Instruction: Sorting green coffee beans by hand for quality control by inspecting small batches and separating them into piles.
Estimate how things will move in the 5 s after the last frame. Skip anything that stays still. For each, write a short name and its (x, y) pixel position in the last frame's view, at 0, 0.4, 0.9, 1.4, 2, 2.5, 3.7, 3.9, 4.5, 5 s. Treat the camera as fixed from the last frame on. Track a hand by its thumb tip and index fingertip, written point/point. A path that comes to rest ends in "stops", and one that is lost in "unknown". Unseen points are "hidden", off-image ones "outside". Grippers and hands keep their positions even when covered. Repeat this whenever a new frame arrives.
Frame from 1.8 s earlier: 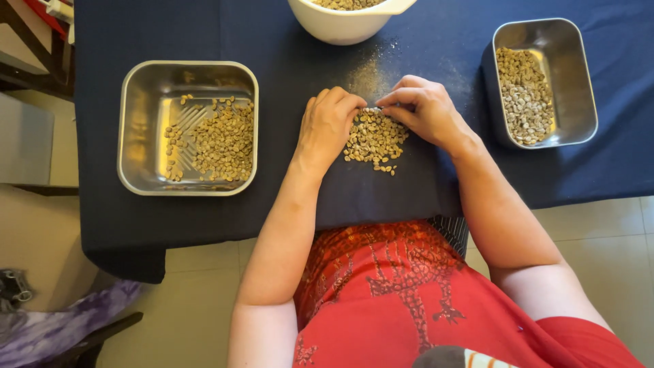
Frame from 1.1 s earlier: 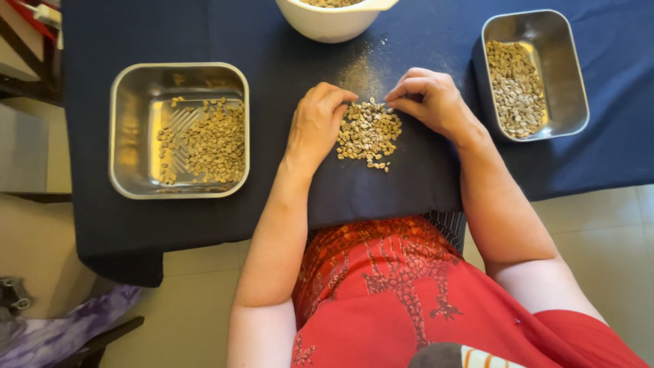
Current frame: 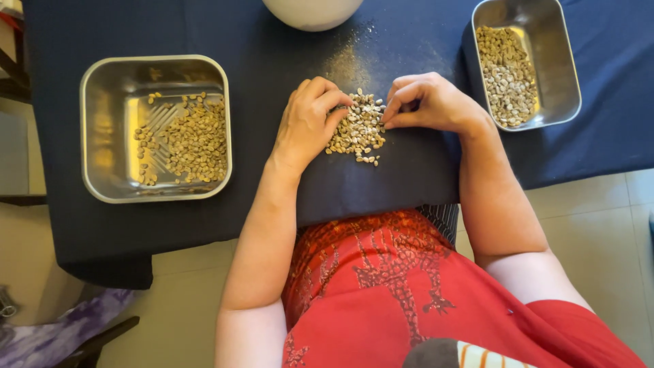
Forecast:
green coffee bean: hidden hidden hidden hidden hidden (377, 123) (363, 118) (363, 118) (470, 54) hidden
left hand: (349, 111)/(348, 107) (344, 108)/(345, 105) (344, 105)/(347, 107) (343, 105)/(347, 107) (342, 102)/(345, 107) (341, 102)/(345, 106) (368, 119)/(360, 117) (368, 120)/(360, 116) (342, 99)/(338, 90) (340, 100)/(344, 97)
right hand: (384, 127)/(386, 122) (380, 133)/(378, 125) (375, 134)/(377, 130) (380, 112)/(385, 108) (391, 126)/(395, 119) (377, 124)/(380, 120) (363, 118)/(368, 116) (363, 122)/(369, 119) (473, 51)/(481, 51) (389, 118)/(389, 115)

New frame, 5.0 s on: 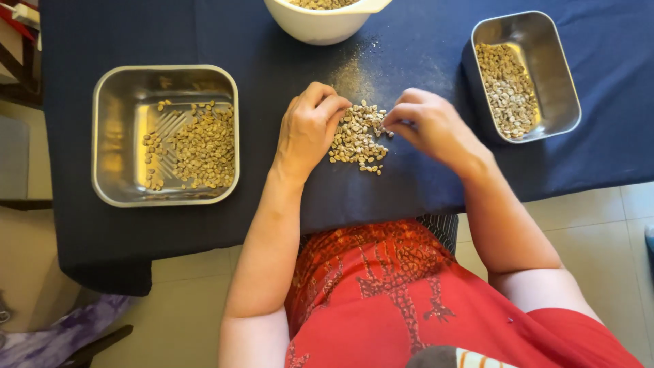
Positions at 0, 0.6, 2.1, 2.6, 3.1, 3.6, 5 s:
left hand: (344, 109)/(347, 106) (346, 109)/(348, 110) (332, 117)/(334, 104) (333, 118)/(335, 114) (336, 119)/(339, 110) (341, 110)/(348, 85) (349, 122)/(357, 106)
right hand: (390, 128)/(391, 124) (376, 126)/(383, 121) (512, 76)/(523, 67) (456, 91)/(460, 81) (370, 130)/(375, 127) (366, 131)/(372, 125) (379, 145)/(383, 144)

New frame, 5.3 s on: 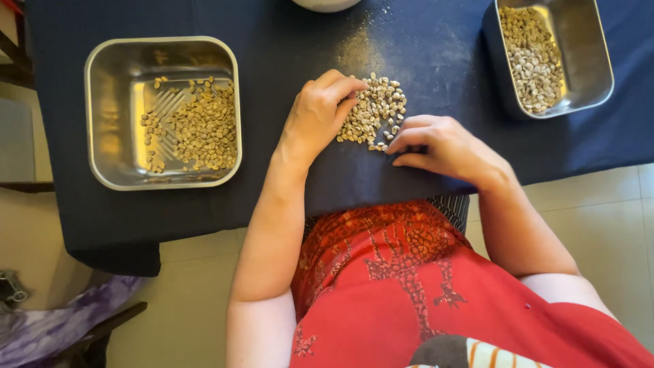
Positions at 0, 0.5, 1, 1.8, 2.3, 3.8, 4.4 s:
green coffee bean: hidden hidden hidden hidden hidden (380, 116) (474, 57)
left hand: (357, 102)/(365, 89) (359, 104)/(368, 93) (358, 102)/(368, 94) (357, 102)/(367, 93) (355, 103)/(365, 95) (354, 94)/(361, 89) (349, 91)/(355, 88)
right hand: (393, 162)/(396, 155) (410, 108)/(410, 101) (393, 116)/(392, 111) (373, 122)/(380, 118) (374, 120)/(383, 116) (381, 124)/(389, 116) (486, 56)/(482, 59)

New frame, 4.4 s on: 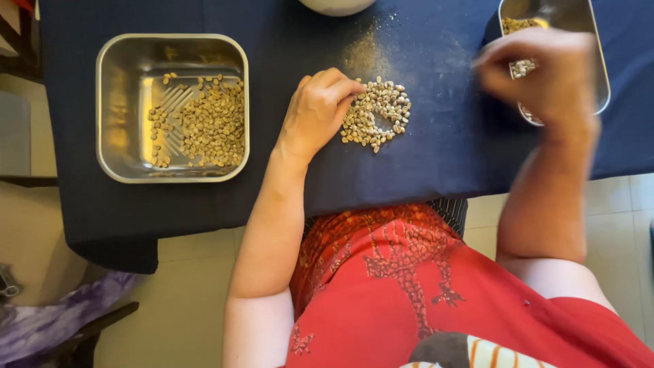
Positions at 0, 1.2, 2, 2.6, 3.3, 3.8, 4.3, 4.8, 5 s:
green coffee bean: hidden hidden hidden hidden hidden hidden (389, 123) (431, 94) (521, 59)
left hand: (355, 95)/(361, 93) (352, 101)/(358, 98) (352, 99)/(359, 96) (357, 107)/(362, 99) (375, 137)/(364, 144) (386, 127)/(379, 135) (398, 120)/(385, 117) (378, 111)/(372, 110) (370, 117)/(364, 119)
right hand: (488, 67)/(483, 69) (387, 138)/(399, 139) (430, 121)/(425, 118) (384, 147)/(388, 142) (534, 62)/(545, 52) (405, 123)/(404, 117) (388, 134)/(391, 113) (434, 93)/(436, 86) (521, 58)/(529, 49)

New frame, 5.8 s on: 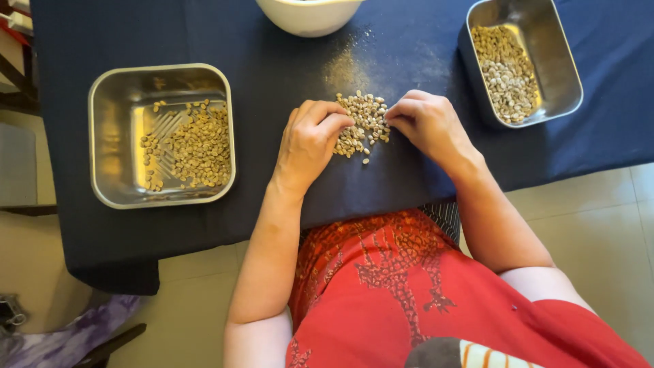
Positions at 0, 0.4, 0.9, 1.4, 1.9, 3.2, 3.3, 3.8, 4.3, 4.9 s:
right hand: (389, 121)/(387, 117) (370, 121)/(375, 115) (373, 114)/(376, 112) (519, 50)/(519, 42) (391, 124)/(391, 122) (382, 131)/(387, 128) (382, 130)/(386, 127) (381, 133)/(381, 126) (370, 139)/(369, 133) (374, 131)/(373, 125)

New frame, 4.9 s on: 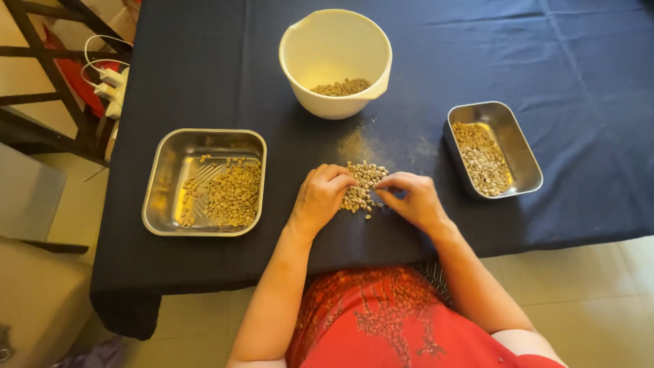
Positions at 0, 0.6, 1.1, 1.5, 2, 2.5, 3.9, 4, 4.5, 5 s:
green coffee bean: (375, 188) (378, 178) (485, 135) hidden hidden hidden hidden hidden hidden hidden
left hand: (350, 182)/(354, 184) (351, 181)/(355, 184) (349, 179)/(354, 180) (348, 179)/(353, 182) (339, 176)/(345, 178) (340, 177)/(346, 180) (342, 176)/(348, 179) (342, 175)/(348, 180) (334, 170)/(342, 172) (333, 168)/(341, 170)
right hand: (377, 191)/(377, 186) (379, 184)/(381, 171) (482, 140)/(483, 137) (398, 176)/(395, 172) (381, 184)/(381, 182) (377, 173)/(377, 170) (389, 173)/(384, 163) (384, 175)/(379, 168) (358, 203)/(358, 198) (348, 199)/(354, 197)

